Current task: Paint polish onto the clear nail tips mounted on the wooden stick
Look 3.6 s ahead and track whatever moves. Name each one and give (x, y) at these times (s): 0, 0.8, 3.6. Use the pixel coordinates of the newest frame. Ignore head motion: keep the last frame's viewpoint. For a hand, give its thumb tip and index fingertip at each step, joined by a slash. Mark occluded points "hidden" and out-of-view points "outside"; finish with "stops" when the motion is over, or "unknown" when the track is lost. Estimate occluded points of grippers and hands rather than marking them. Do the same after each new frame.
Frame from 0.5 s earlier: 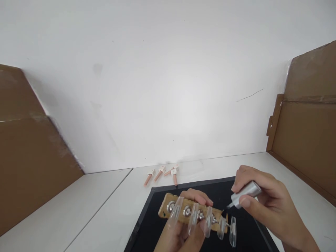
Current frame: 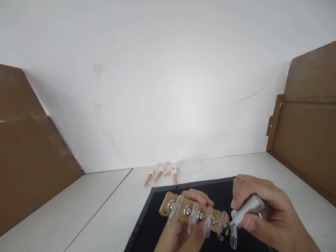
silver-capped nail polish brush: (247, 211) (247, 210) (248, 219)
left hand: (203, 214)/(203, 208) (203, 207)/(200, 199) unknown
right hand: (243, 217)/(237, 215) (238, 216)/(238, 220) (245, 225)/(243, 239)

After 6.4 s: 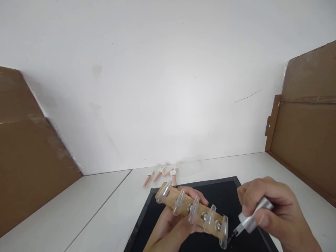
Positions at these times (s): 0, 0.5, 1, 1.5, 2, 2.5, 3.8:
wooden stick with clear nail tips: hidden (193, 215) (201, 221) (219, 229) (210, 227) (201, 226) (214, 201)
silver-capped nail polish brush: (253, 216) (253, 211) (250, 201) (249, 189) (245, 181) (221, 177) (245, 176)
right hand: (255, 218)/(246, 228) (250, 205)/(246, 221) (243, 190)/(246, 204) (245, 178)/(243, 192) (243, 169)/(242, 182) (217, 172)/(219, 179) (241, 175)/(246, 181)

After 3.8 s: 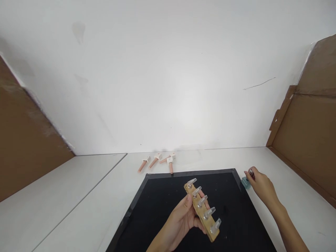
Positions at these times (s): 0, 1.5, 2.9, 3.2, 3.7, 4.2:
wooden stick with clear nail tips: (201, 209) (201, 227) outside outside outside outside
silver-capped nail polish brush: (250, 173) (260, 180) (230, 216) stops
left hand: (194, 192)/(205, 198) (190, 208)/(205, 211) (221, 251)/(226, 243) stops
right hand: (245, 170)/(250, 179) (253, 178)/(259, 186) (230, 217)/(225, 210) stops

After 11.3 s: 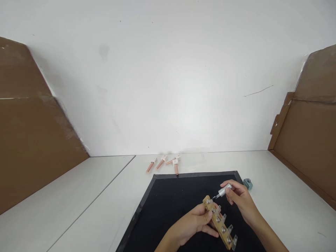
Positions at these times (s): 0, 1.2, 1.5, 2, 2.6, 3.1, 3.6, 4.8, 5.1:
wooden stick with clear nail tips: (218, 221) (217, 221) (217, 221) (216, 221) (204, 223) (210, 223) (213, 224) (215, 223) (217, 224)
silver-capped nail polish brush: (223, 191) (224, 191) (226, 191) (224, 191) (228, 186) (229, 198) (229, 196) stops
left hand: (215, 211)/(220, 211) (215, 213)/(220, 211) (216, 214)/(220, 212) (216, 215)/(221, 212) (196, 207)/(211, 211) (202, 215)/(217, 212) (207, 211)/(221, 214) (209, 210)/(219, 210) (210, 214)/(219, 211)
right hand: (224, 186)/(219, 188) (226, 185)/(220, 187) (229, 184)/(221, 187) (226, 185)/(220, 187) (233, 187)/(226, 183) (233, 204)/(229, 194) (233, 198)/(227, 192) (235, 194)/(226, 192) (235, 193)/(226, 191)

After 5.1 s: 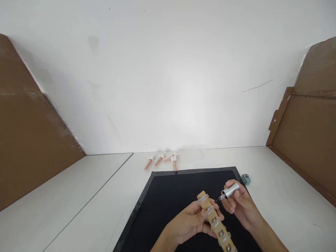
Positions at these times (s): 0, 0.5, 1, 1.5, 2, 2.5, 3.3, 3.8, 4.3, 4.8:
left hand: (207, 212)/(217, 208) (211, 210)/(220, 211) (209, 210)/(220, 210) (208, 212)/(219, 210) (210, 212)/(220, 210) (210, 211)/(221, 212) (209, 212)/(219, 211) (208, 211)/(218, 209) (210, 217)/(219, 212) (212, 220)/(219, 212)

